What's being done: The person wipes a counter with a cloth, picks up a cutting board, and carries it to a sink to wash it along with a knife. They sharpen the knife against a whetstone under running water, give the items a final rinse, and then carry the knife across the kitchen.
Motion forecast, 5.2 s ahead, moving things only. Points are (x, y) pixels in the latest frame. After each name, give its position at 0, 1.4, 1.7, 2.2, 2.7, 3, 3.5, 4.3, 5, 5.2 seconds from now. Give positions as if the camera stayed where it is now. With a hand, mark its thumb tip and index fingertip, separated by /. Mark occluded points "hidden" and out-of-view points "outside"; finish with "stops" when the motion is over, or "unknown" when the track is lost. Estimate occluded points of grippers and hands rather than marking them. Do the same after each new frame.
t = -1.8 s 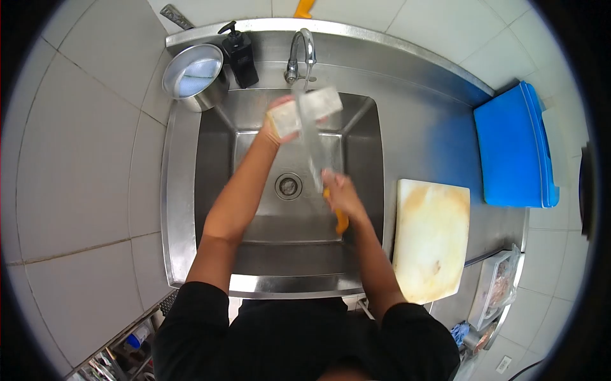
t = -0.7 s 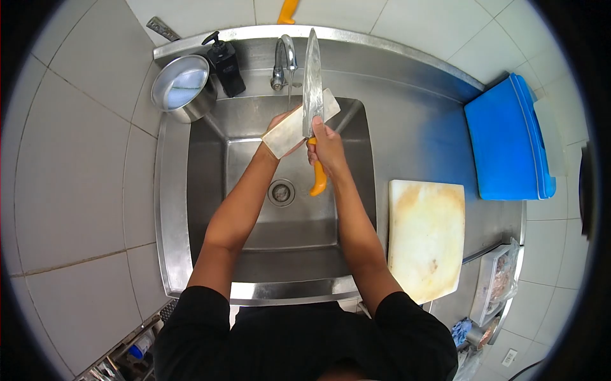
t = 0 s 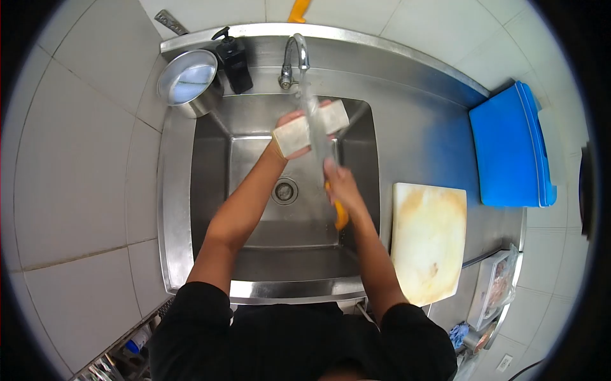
yellow-handled chef's knife: (322, 154) (324, 138) (302, 176) (314, 181) (327, 158) (321, 167) (308, 171) (305, 184) (327, 139) (313, 148)
pale rectangular whetstone: (310, 128) (310, 128) (295, 99) (295, 107) (307, 122) (306, 117) (298, 120) (294, 118) (312, 142) (305, 126)
left hand: (305, 108)/(326, 101) (304, 110)/(324, 109) (289, 82)/(313, 79) (291, 88)/(312, 86) (289, 105)/(313, 104) (297, 102)/(320, 102) (290, 109)/(310, 107) (287, 102)/(308, 102) (301, 124)/(317, 127) (293, 108)/(313, 108)
right hand: (328, 162)/(327, 183) (327, 144)/(323, 163) (308, 189)/(306, 211) (320, 190)/(321, 207) (330, 172)/(333, 192) (331, 179)/(333, 199) (319, 179)/(321, 197) (312, 192)/(315, 213) (330, 146)/(326, 166) (317, 159)/(313, 181)

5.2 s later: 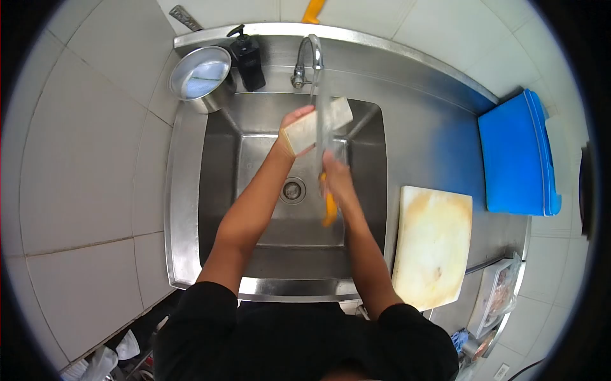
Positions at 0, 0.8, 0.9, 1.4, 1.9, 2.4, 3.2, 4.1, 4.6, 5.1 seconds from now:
yellow-handled chef's knife: (324, 148) (336, 124) (330, 137) (319, 160) (314, 170) (312, 175) (331, 126) (332, 140) (338, 128) (336, 132)
pale rectangular whetstone: (317, 126) (311, 134) (311, 126) (313, 125) (309, 120) (305, 113) (312, 133) (317, 136) (317, 143) (314, 145)
left hand: (306, 107)/(326, 108) (300, 118)/(320, 117) (301, 107)/(324, 105) (298, 109)/(319, 109) (299, 106)/(322, 105) (298, 97)/(321, 98) (302, 117)/(321, 115) (304, 117)/(324, 118) (302, 119)/(323, 118) (302, 129)/(320, 126)
right hand: (327, 158)/(322, 180) (331, 138)/(331, 160) (331, 142)/(323, 164) (320, 166)/(320, 188) (319, 183)/(320, 203) (317, 185)/(319, 205) (329, 138)/(328, 163) (336, 146)/(334, 169) (333, 139)/(330, 161) (340, 134)/(332, 157)

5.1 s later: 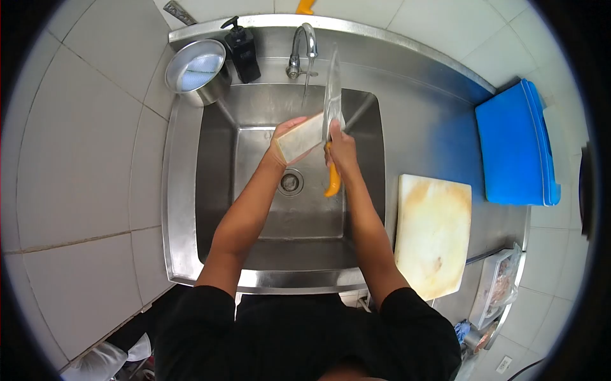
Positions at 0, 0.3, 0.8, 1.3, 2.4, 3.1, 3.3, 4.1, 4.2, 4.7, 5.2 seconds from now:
yellow-handled chef's knife: (332, 120) (308, 168) (360, 151) (350, 147) (306, 159) (326, 161) (307, 118) (324, 155) (316, 129) (310, 127) (315, 122)
pale rectangular whetstone: (310, 134) (294, 115) (293, 130) (296, 102) (289, 109) (293, 119) (309, 127) (287, 110) (302, 122) stops
left hand: (298, 118)/(316, 114) (287, 101)/(307, 96) (282, 117)/(307, 110) (282, 89)/(306, 79) (278, 97)/(301, 85) (281, 107)/(303, 102) (295, 114)/(317, 113) (276, 93)/(304, 93) (290, 104)/(313, 107) (291, 106)/(315, 108) (289, 107)/(308, 107)
right hand: (336, 122)/(328, 146) (315, 176)/(317, 198) (349, 170)/(348, 164) (354, 179)/(358, 163) (315, 190)/(317, 170) (330, 190)/(333, 171) (309, 150)/(312, 129) (330, 185)/(332, 166) (324, 160)/(325, 140) (319, 160)/(321, 138) (318, 153)/(322, 133)

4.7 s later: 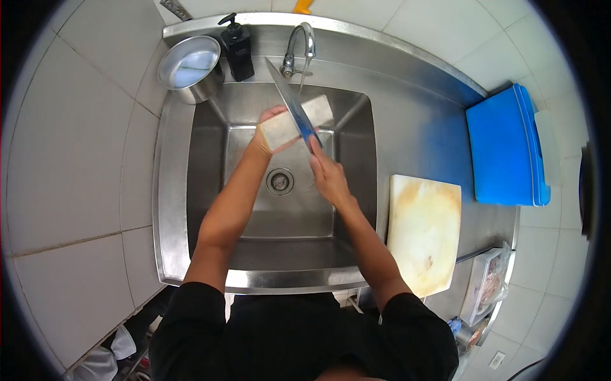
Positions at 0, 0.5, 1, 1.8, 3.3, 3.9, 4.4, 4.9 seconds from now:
yellow-handled chef's knife: (305, 127) (309, 121) (299, 113) (318, 156) (308, 119) (299, 111) (293, 109) (285, 120)
pale rectangular whetstone: (296, 123) (299, 121) (301, 118) (276, 103) (304, 121) (303, 115) stops
left hand: (286, 106)/(309, 108) (283, 106)/(302, 106) (287, 101)/(310, 101) (268, 88)/(294, 86) (294, 104)/(317, 104) (291, 98)/(313, 98) (287, 96)/(310, 97) (282, 96)/(305, 98)
right hand: (313, 160)/(316, 138) (312, 152)/(316, 133) (304, 142)/(305, 121) (324, 185)/(326, 166) (315, 147)/(317, 129) (304, 138)/(307, 117) (301, 141)/(302, 118) (293, 150)/(293, 128)

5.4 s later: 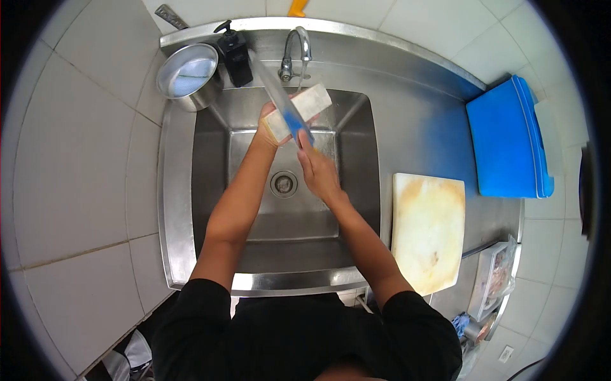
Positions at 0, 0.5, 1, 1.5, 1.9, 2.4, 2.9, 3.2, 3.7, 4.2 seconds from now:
yellow-handled chef's knife: (295, 125) (289, 133) (268, 129) (378, 128) (318, 136) (311, 163) (315, 163) (311, 187) (317, 184) (308, 181)
pale rectangular whetstone: (297, 113) (292, 120) (296, 135) (301, 89) (310, 116) (294, 114) (294, 113) (291, 114) (291, 112) (287, 109)
left hand: (287, 98)/(311, 95) (278, 104)/(303, 101) (282, 124)/(306, 121) (291, 75)/(315, 69) (300, 104)/(323, 100) (285, 100)/(306, 96) (283, 98)/(305, 94) (283, 100)/(308, 98) (282, 97)/(308, 94) (277, 94)/(303, 90)
right hand: (301, 156)/(302, 133) (300, 164)/(297, 143) (281, 156)/(272, 142) (386, 155)/(370, 162) (326, 147)/(323, 167) (320, 179)/(323, 195) (325, 180)/(328, 196) (327, 196)/(330, 212) (329, 196)/(328, 211) (324, 191)/(325, 208)

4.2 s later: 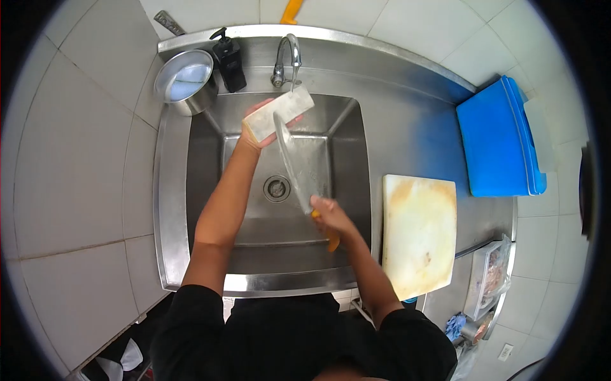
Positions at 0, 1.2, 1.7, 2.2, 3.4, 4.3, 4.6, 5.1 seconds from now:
yellow-handled chef's knife: (299, 183) (315, 161) (298, 150) (293, 165) (308, 158) (291, 143) (305, 137) (310, 168)
pale rectangular whetstone: (279, 113) (288, 120) (290, 116) (287, 120) (280, 127) (287, 115) (293, 128) (290, 100)
left hand: (268, 98)/(293, 95) (280, 103)/(301, 104) (281, 101)/(303, 101) (275, 107)/(298, 103) (269, 116)/(288, 111) (272, 104)/(296, 98) (285, 115)/(304, 112) (278, 87)/(298, 78)
right hand: (315, 192)/(316, 209) (326, 178)/(328, 194) (309, 169)/(306, 190) (306, 179)/(303, 198) (316, 188)/(320, 169) (293, 174)/(297, 153) (306, 159)/(307, 147) (322, 187)/(315, 203)

